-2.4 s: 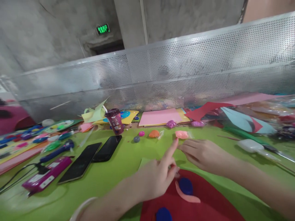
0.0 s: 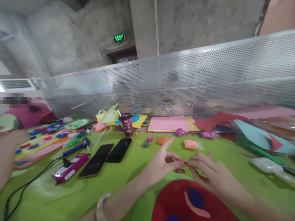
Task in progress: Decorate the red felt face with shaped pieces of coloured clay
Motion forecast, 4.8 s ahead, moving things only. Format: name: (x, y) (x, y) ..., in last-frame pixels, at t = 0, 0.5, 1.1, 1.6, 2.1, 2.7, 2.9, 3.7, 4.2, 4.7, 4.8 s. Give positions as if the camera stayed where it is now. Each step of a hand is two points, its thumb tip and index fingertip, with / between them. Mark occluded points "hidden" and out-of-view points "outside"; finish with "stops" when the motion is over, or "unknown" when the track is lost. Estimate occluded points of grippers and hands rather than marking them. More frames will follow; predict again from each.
lump of red clay: (185, 163) (168, 157) (169, 160) (169, 162) (169, 164) (169, 164) (170, 165) stops
left hand: (186, 164)/(174, 138) (180, 161)/(175, 146) (182, 169)/(181, 155) (182, 170)/(182, 157) (182, 172)/(183, 161) (179, 170)/(182, 160) (179, 171)/(183, 160) (179, 171)/(184, 161) stops
right hand: (193, 165)/(188, 165) (192, 157)/(190, 160) (193, 163)/(192, 168) (190, 162)/(189, 166) (212, 173)/(186, 164) (217, 177)/(187, 165) (214, 176)/(187, 166) unknown

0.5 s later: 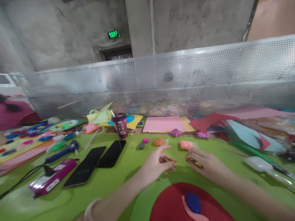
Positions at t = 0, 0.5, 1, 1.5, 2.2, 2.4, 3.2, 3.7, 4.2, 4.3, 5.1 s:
pink plastic sculpting tool: hidden hidden (205, 155) (206, 154) (206, 156) (206, 155) hidden hidden hidden hidden (191, 159)
lump of red clay: (166, 160) (166, 163) (167, 165) (167, 167) (167, 168) (168, 169) stops
left hand: (178, 164)/(173, 147) (180, 173)/(178, 157) (180, 174)/(179, 160) (180, 175)/(181, 163) (177, 173)/(180, 162) stops
right hand: (190, 159)/(188, 162) (190, 165)/(190, 170) (187, 164)/(187, 168) (210, 175)/(183, 166) (214, 178)/(184, 167) (212, 177)/(185, 168) unknown

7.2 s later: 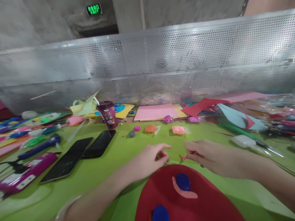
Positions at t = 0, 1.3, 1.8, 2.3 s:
pink plastic sculpting tool: (191, 155) (201, 139) (202, 144) (201, 143)
right hand: (189, 154)/(197, 161) (198, 152)/(190, 154) (203, 165)/(190, 166) (199, 163)/(193, 167)

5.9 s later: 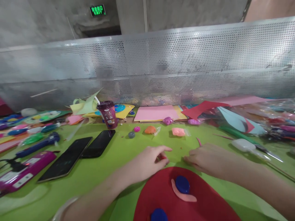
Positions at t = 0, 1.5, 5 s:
left hand: (168, 160)/(173, 151) (161, 157)/(169, 147) (164, 155)/(169, 148)

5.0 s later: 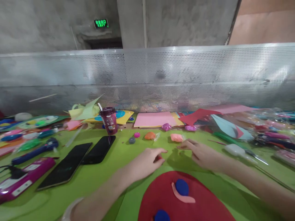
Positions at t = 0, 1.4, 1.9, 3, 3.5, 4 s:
right hand: (196, 154)/(180, 150) (187, 155)/(182, 155) (182, 164)/(180, 166) (163, 195)/(167, 209) (164, 196)/(170, 210) unknown

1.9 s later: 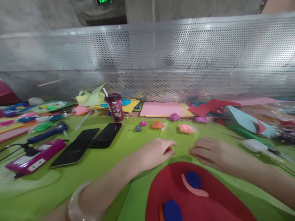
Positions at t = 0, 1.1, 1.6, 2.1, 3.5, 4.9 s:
pink plastic sculpting tool: hidden (207, 145) (207, 145) (207, 145) (207, 145) (176, 170)
right hand: (195, 157)/(191, 158) (173, 186)/(177, 201) (173, 187)/(181, 202) unknown

